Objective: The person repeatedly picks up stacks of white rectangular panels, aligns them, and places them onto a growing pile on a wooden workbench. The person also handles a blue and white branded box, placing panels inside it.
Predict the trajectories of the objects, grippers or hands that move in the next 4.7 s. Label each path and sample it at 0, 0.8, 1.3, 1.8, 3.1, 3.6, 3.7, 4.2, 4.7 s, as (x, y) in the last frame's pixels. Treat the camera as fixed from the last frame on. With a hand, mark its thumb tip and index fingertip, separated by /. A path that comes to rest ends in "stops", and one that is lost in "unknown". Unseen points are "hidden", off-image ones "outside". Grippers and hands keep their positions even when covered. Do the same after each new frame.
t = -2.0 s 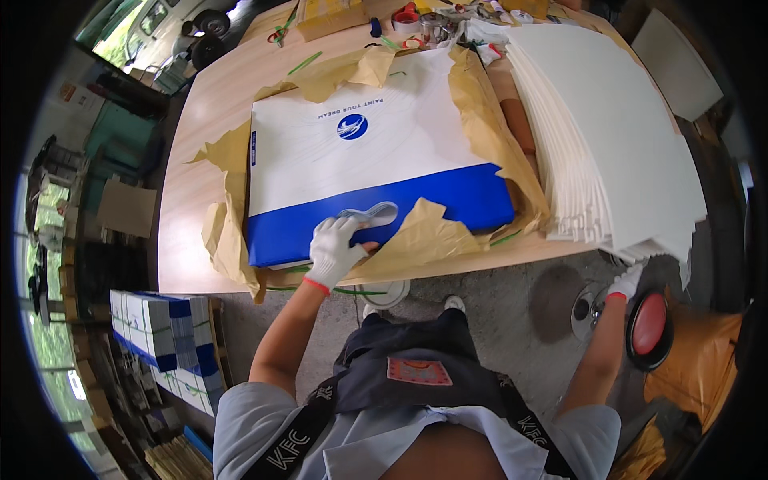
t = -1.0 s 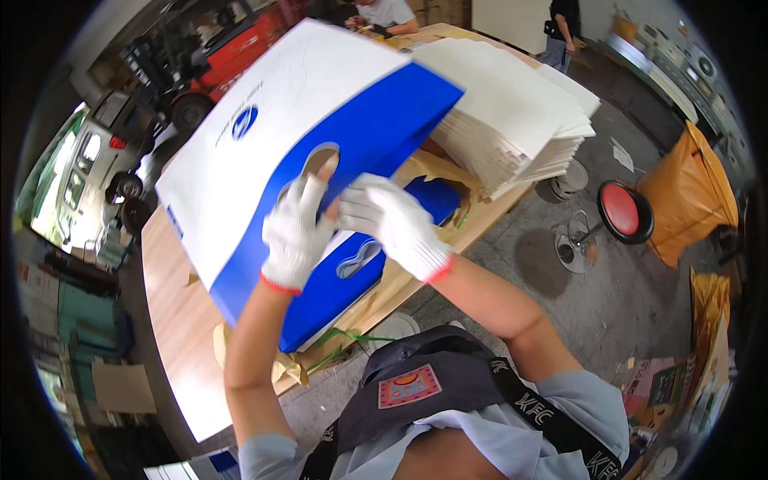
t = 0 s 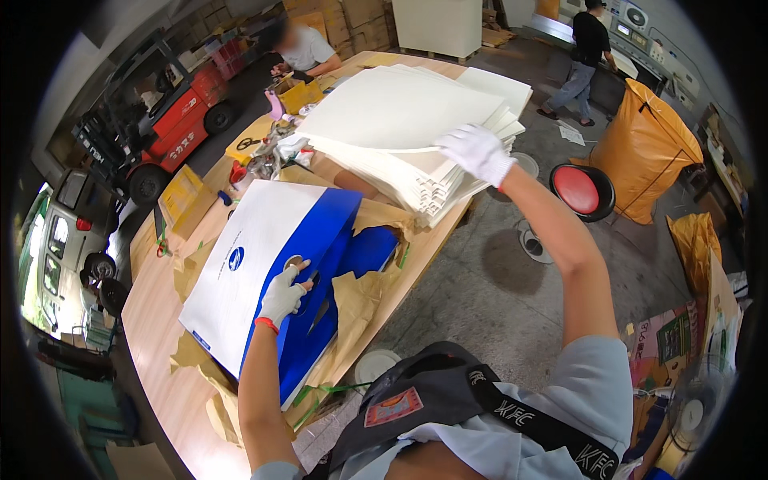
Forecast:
blue and white paper bag: (266, 274) (235, 316) (226, 315) (235, 292) (298, 301) (297, 309) (295, 310) (281, 316) (184, 424)
white rectangular panel: (402, 110) (360, 310) (374, 303) (385, 322) hidden hidden hidden hidden hidden
left hand: (307, 283)/(305, 265) (299, 322)/(288, 305) (265, 299)/(268, 281) (281, 269)/(276, 248) (376, 295)/(375, 259) (285, 362)/(264, 347) (275, 375)/(252, 365) (268, 369)/(269, 366) (208, 468)/(203, 462)
right hand: (445, 153)/(441, 147) (427, 270)/(427, 265) (460, 283)/(453, 280) (471, 306)/(471, 315) (350, 278)/(347, 269) (378, 373)/(385, 378) (363, 385)/(370, 392) (349, 378)/(346, 383) (250, 430)/(265, 433)

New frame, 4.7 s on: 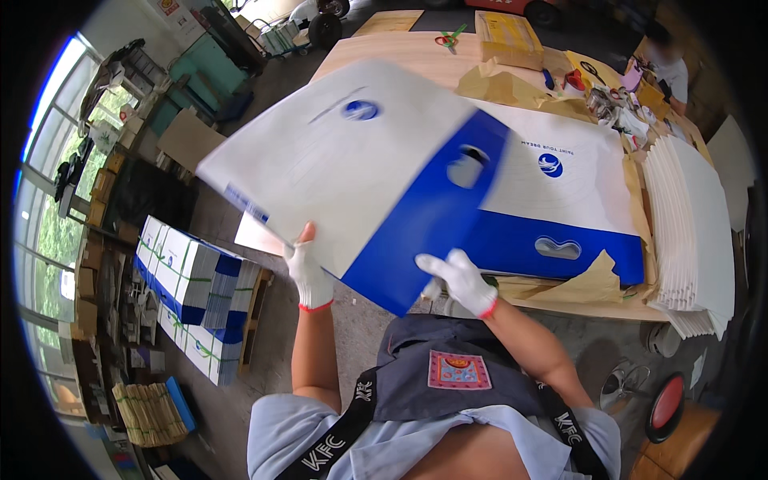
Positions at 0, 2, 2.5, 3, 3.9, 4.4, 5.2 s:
blue and white paper bag: (360, 174) (336, 184) stops
blue and white paper bag: (546, 192) (570, 206) (621, 134) (536, 168) (523, 159) (553, 180) (592, 229)
white rectangular panel: (706, 228) (706, 228) (708, 233) (665, 268) (564, 289) (564, 314) (518, 295)
left hand: (308, 227)/(308, 215) (547, 247)/(551, 237) (601, 193)/(630, 173) (577, 199)/(580, 209) (553, 189)/(568, 178) (583, 223)/(601, 211) (602, 293)/(619, 280)
right hand: (421, 256)/(418, 270) (563, 322)/(559, 314) (688, 296)/(696, 288) (612, 287)/(618, 287) (620, 345)/(625, 332) (606, 376)/(608, 369) (607, 271)/(606, 262)

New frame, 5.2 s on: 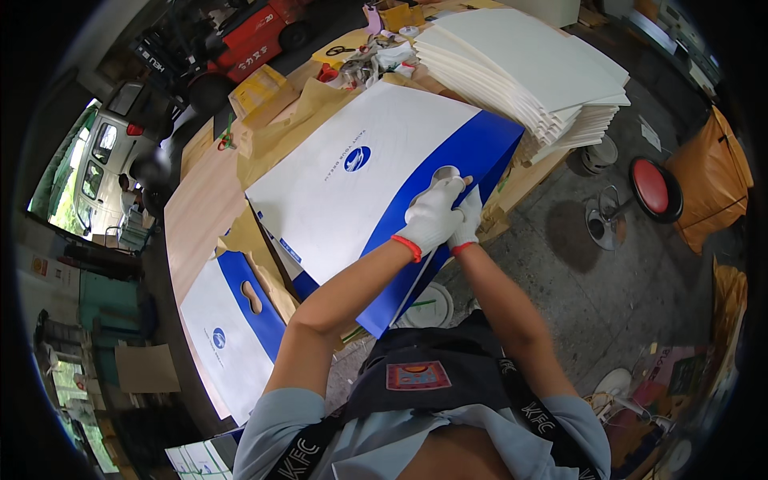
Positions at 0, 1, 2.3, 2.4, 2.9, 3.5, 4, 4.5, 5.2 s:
blue and white paper bag: (378, 192) (361, 223) (226, 336) stops
blue and white paper bag: (348, 199) (348, 199) (348, 199) (348, 199) (359, 190) (299, 88) (320, 180) (333, 195) (303, 220)
white rectangular panel: (528, 58) (528, 58) (528, 58) (528, 58) (528, 58) (528, 58) (521, 57) (505, 79) (460, 224)
left hand: (461, 212)/(466, 186) (316, 265)/(320, 264) (281, 378)/(287, 381) (276, 337)/(282, 335) (416, 245)/(409, 229) (282, 144)/(279, 122) (387, 190)/(384, 163) (395, 150)/(406, 160) (375, 212)/(371, 197)
right hand: (461, 186)/(453, 180) (413, 298)/(404, 304) (292, 349)/(299, 338) (309, 362)/(307, 354) (447, 290)/(439, 290) (453, 254)/(446, 253) (541, 115)/(545, 101) (475, 144)/(475, 141) (527, 194)/(521, 195)

